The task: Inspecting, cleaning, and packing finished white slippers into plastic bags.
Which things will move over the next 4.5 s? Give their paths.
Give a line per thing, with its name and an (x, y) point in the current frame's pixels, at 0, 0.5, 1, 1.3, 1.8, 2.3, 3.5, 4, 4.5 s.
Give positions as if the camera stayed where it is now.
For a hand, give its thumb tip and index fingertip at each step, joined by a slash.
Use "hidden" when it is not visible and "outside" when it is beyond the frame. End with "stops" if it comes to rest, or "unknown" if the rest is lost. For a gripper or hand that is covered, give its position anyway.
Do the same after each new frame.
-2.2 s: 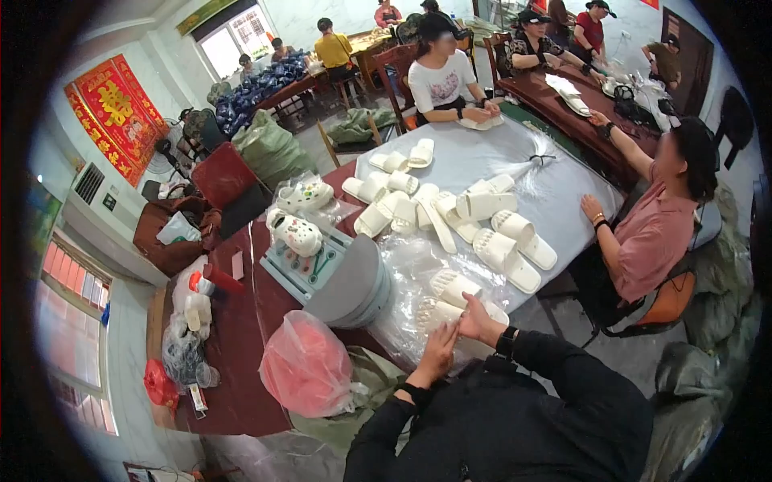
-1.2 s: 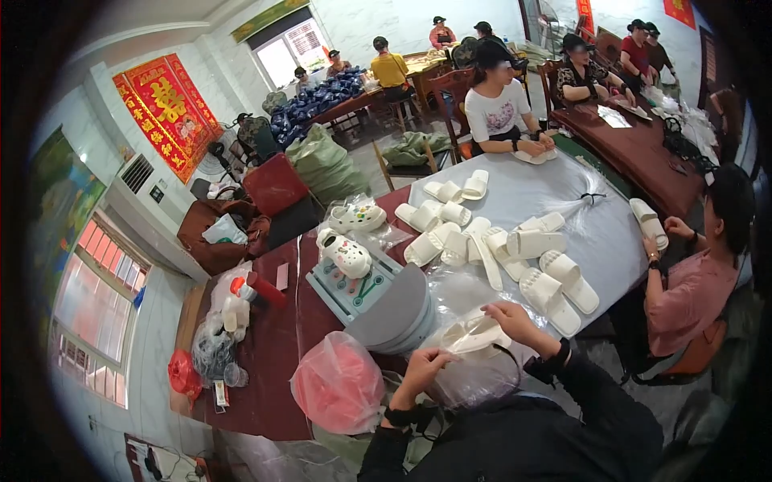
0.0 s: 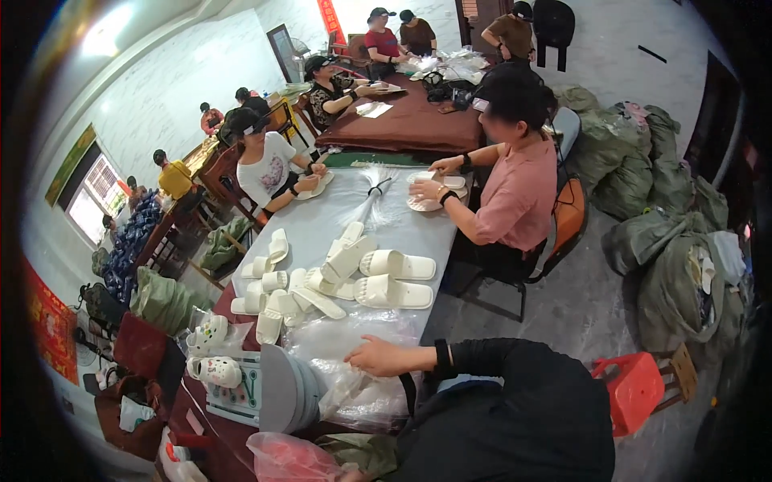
pair of white slippers: (341, 390) (344, 416) (366, 417) (399, 415) (407, 427) outside hidden hidden hidden
clear plastic bag: (345, 386) (349, 409) (370, 409) (403, 408) (417, 417) outside hidden hidden hidden
green woven sack: (359, 455) (364, 457) (375, 456) (387, 465) outside outside outside (376, 471) (345, 471)
left hand: (349, 466)/(357, 465) outside (382, 466)/(381, 468) (403, 459)/(398, 461) (426, 469)/(406, 476) (457, 481)/(453, 465) outside (400, 458)/(396, 453) (402, 399)/(395, 385)
right hand: (361, 368)/(356, 367) (371, 378)/(356, 379) (389, 380)/(372, 381) (411, 383)/(399, 383) (432, 390)/(413, 386) (359, 465)/(358, 472) (426, 453)/(430, 444) (375, 376)/(373, 380) (395, 280)/(402, 274)

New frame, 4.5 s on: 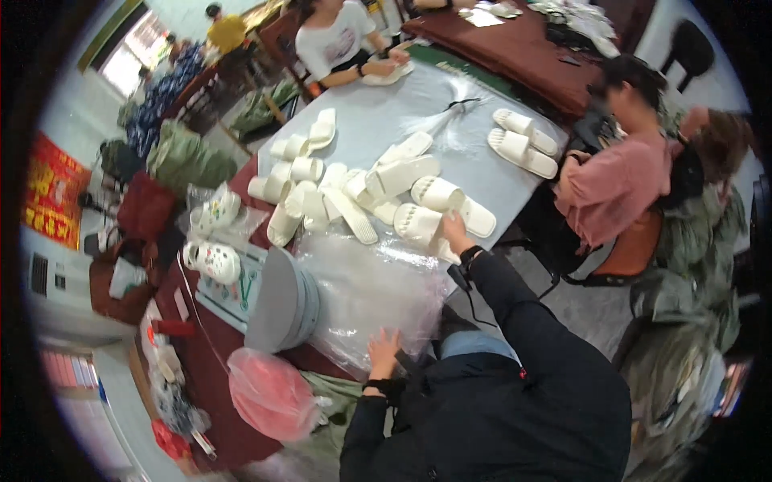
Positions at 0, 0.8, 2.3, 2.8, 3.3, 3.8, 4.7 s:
pair of white slippers: (443, 219) (444, 257) (419, 330) (377, 303) (368, 321) (362, 320) (351, 305)
left hand: (398, 347)/(397, 329) (371, 328)/(367, 304) (372, 331)/(365, 316) (379, 333)/(375, 314) (382, 344)/(376, 353) (383, 343)/(383, 351) (321, 347)/(335, 355)
right hand: (442, 214)/(450, 209) (449, 229)/(446, 239) (421, 307)/(421, 310) (373, 305)/(368, 315) (367, 319)/(366, 324) (355, 303)/(348, 308) (378, 254)/(376, 255)

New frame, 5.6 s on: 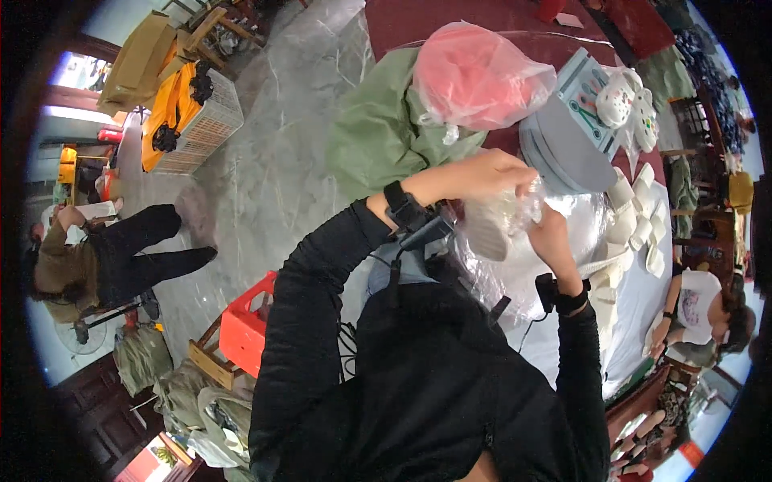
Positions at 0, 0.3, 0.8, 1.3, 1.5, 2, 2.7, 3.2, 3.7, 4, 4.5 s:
pair of white slippers: (495, 225) (519, 188) (515, 169) (509, 167) (511, 170) (512, 172) (520, 201) (461, 197) (392, 130) hidden hidden
clear plastic bag: (502, 217) (531, 191) (527, 174) (526, 173) (526, 176) (525, 178) (531, 212) (470, 209) (397, 137) hidden hidden
green woven sack: (384, 127) (385, 128) (386, 133) (386, 148) (386, 148) (386, 148) (386, 148) (381, 127) (379, 126) (396, 135) (410, 150)
left hand: (530, 178)/(522, 195) (412, 160)/(415, 142) (382, 178)/(385, 174) (340, 261)/(337, 257) (353, 290)/(350, 287) (366, 299)/(367, 296) (370, 252)/(369, 229) (400, 172)/(402, 168) (354, 183)/(356, 181) (360, 182)/(364, 182) (391, 191)/(393, 191)
right hand: (523, 220)/(531, 201) (560, 220)/(568, 204) (568, 203)/(577, 186) (569, 201)/(575, 182) (571, 204)/(577, 184) (573, 205)/(575, 188) (574, 263)/(589, 247) (497, 245)/(506, 225) (403, 179)/(410, 170) (393, 196)/(399, 184) (463, 220)/(466, 214)

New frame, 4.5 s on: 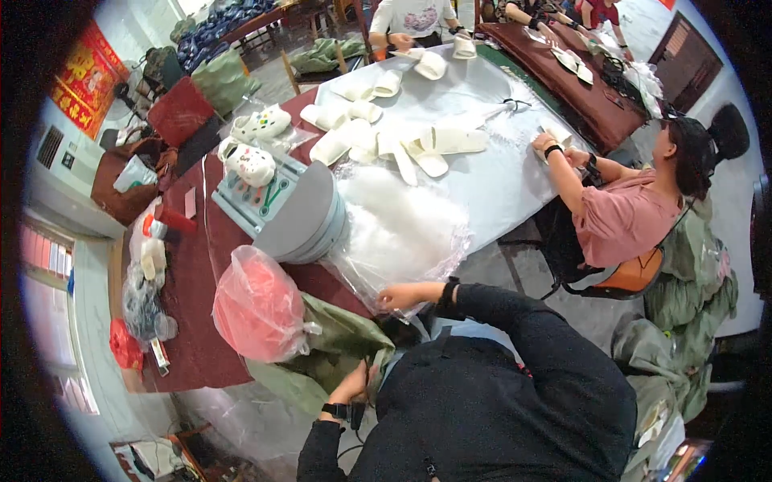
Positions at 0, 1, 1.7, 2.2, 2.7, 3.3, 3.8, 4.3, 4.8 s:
pair of white slippers: (455, 137) (449, 136) (463, 163) (456, 169) (393, 198) (365, 234) (349, 241) (337, 241) (334, 242)
green woven sack: (332, 355) (307, 364) stops
left hand: (369, 373)/(370, 369) (396, 290)/(391, 274) (399, 293)/(392, 276) (402, 288)/(394, 268) (371, 252)/(359, 240) (347, 267)/(361, 256) (320, 276)/(340, 258) stops
right hand: (380, 312)/(376, 307) (449, 139)/(462, 140) (448, 167)/(465, 152) (460, 167)/(462, 161) (407, 190)/(403, 190) (377, 245)/(368, 215) (373, 243)/(365, 216) (373, 204)/(360, 194) (369, 217)/(356, 222)

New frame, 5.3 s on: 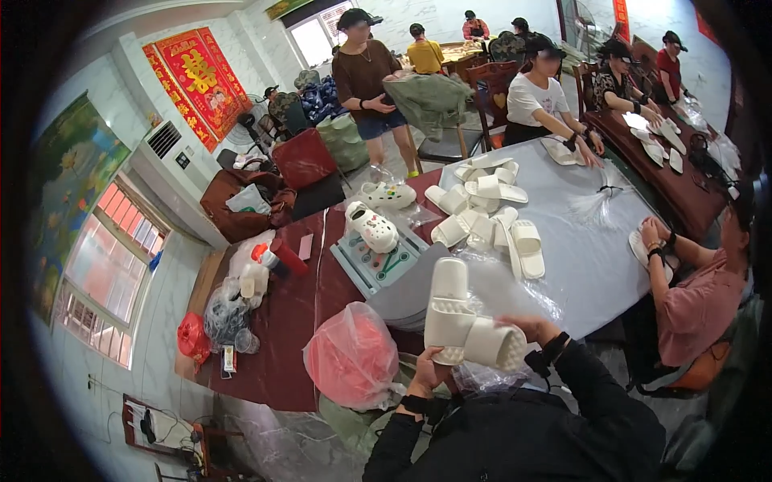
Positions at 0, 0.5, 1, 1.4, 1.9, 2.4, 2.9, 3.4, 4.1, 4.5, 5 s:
pair of white slippers: (468, 323) (495, 323) (499, 303) (497, 316) (499, 319) (510, 306) (571, 369) (556, 365) (562, 362) (544, 344) (525, 311)
clear plastic bag: (501, 301) (501, 301) (501, 301) (501, 301) (501, 301) (501, 301) (494, 327) (491, 325) (502, 318) stops
left hand: (439, 349)/(450, 337) (466, 342)/(475, 338) (476, 329)/(481, 325) (476, 342)/(479, 340) (469, 354)/(469, 351) (481, 365)/(482, 356) (500, 375)/(510, 360) (486, 372)/(489, 357) (500, 341)/(499, 319) (494, 342)/(495, 328) (501, 341)/(508, 322)
right hand: (496, 313)/(486, 322) (505, 330)/(503, 330) (530, 297)/(530, 300) (524, 307)/(532, 305) (488, 327)/(494, 324) (521, 294)/(515, 305) (581, 354)/(570, 362) (568, 349)/(560, 358) (562, 345)/(562, 356) (548, 332)/(543, 335) (523, 308)/(513, 308)

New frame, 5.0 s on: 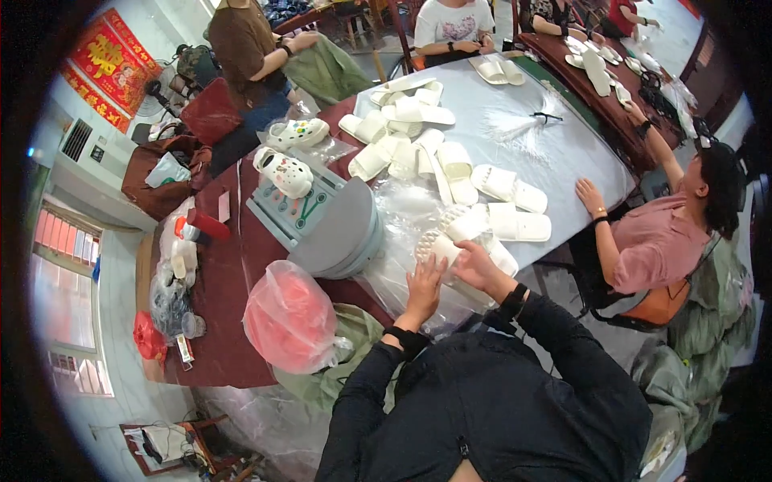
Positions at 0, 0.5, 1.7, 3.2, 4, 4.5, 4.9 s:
pair of white slippers: (461, 245) (450, 246) (425, 298) (324, 363) (373, 386) hidden hidden
clear plastic bag: (432, 259) (433, 255) (427, 278) (348, 335) (370, 368) hidden hidden
green woven sack: (338, 361) (338, 361) (338, 361) (345, 388) (358, 390) (359, 378) (349, 365)
left hand: (440, 279)/(444, 258) (452, 275)/(457, 257) (388, 276)/(393, 267) (402, 367)/(402, 370) (422, 419)/(415, 416) (406, 408)/(408, 409) (382, 325)/(382, 321)
right hand: (459, 243)/(447, 242) (453, 226)/(445, 237) (433, 273)/(416, 254) (357, 349)/(339, 355) (376, 363)/(373, 358) (427, 358)/(410, 366) (399, 312)/(395, 308)

